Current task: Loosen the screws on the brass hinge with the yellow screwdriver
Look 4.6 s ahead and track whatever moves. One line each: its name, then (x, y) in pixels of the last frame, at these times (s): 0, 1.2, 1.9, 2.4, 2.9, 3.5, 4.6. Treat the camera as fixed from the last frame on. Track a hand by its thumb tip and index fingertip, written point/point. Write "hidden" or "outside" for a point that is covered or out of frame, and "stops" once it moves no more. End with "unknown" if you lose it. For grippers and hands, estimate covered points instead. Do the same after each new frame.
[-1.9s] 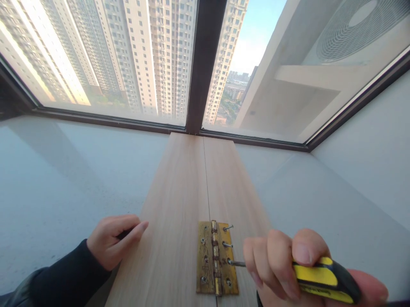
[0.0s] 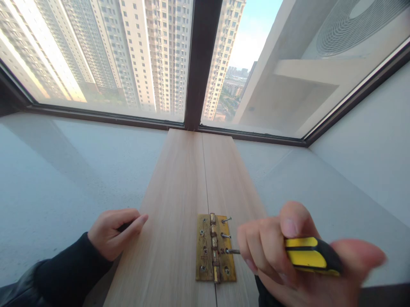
yellow and black screwdriver: (296, 254) (292, 249) (285, 245) (291, 234) (284, 239) (289, 241) (286, 245)
right hand: (388, 240)/(298, 246) (382, 236)/(303, 232) unknown

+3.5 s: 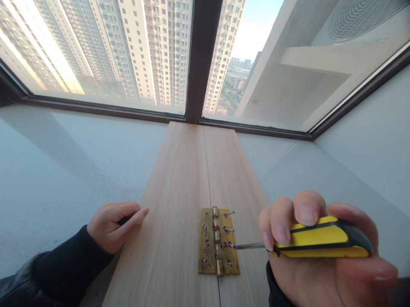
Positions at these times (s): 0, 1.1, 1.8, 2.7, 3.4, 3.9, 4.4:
yellow and black screwdriver: (307, 239) (304, 242) (327, 265) (308, 236) (305, 225) (316, 225) (346, 228)
left hand: (145, 208)/(132, 230) (144, 208)/(132, 229) (145, 208)/(133, 229) (145, 208)/(133, 229) (143, 209)/(131, 228) outside/(244, 266) outside/(246, 258)

